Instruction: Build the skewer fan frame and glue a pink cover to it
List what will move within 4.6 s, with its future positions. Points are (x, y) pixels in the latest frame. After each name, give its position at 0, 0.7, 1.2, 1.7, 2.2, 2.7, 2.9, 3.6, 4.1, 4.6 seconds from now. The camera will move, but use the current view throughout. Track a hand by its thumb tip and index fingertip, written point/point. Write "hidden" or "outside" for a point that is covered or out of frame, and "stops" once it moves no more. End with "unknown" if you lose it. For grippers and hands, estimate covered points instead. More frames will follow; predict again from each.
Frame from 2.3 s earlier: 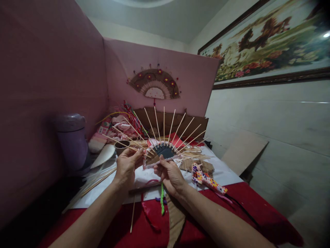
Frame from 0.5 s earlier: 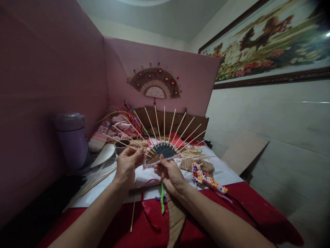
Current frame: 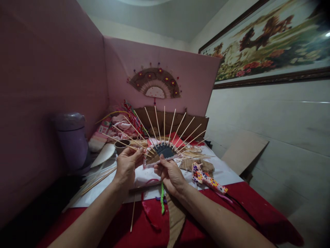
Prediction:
left hand: (146, 148)/(140, 151) (146, 148)/(140, 151) (145, 149)/(140, 151) (146, 148)/(140, 151) (146, 148)/(140, 151) (146, 148)/(141, 151) (146, 148)/(140, 151) (145, 146)/(142, 150) (150, 152)/(147, 153) (151, 155)/(147, 153)

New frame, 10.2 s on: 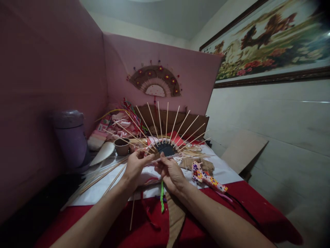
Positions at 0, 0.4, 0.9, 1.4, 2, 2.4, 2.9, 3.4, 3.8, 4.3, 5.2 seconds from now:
left hand: (155, 154)/(151, 152) (150, 150)/(148, 150) (149, 151)/(146, 152) (149, 150)/(145, 154) (152, 154)/(147, 152) (150, 148)/(149, 152) (144, 146)/(141, 149) stops

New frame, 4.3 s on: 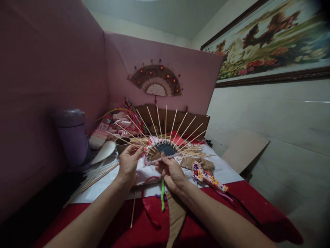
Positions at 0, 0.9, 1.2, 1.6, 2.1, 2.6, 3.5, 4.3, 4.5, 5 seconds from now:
skewer fan frame with semicircular base: (162, 145) (162, 144) (163, 144) (164, 144) (166, 143) (166, 142) (162, 143) (149, 133) stops
left hand: (146, 147)/(143, 149) (146, 146)/(142, 148) (146, 145)/(143, 148) (147, 147)/(146, 152) (158, 160)/(155, 158) (157, 157)/(157, 159) (160, 156)/(163, 162) (149, 148)/(150, 148) stops
right hand: (162, 152)/(162, 158) (162, 152)/(162, 157) (162, 152)/(162, 158) (163, 151)/(163, 157) (165, 150)/(165, 155) (163, 151)/(162, 156) (166, 149)/(159, 158) (161, 152)/(161, 156) (186, 148)/(182, 154) (206, 179)/(203, 172)

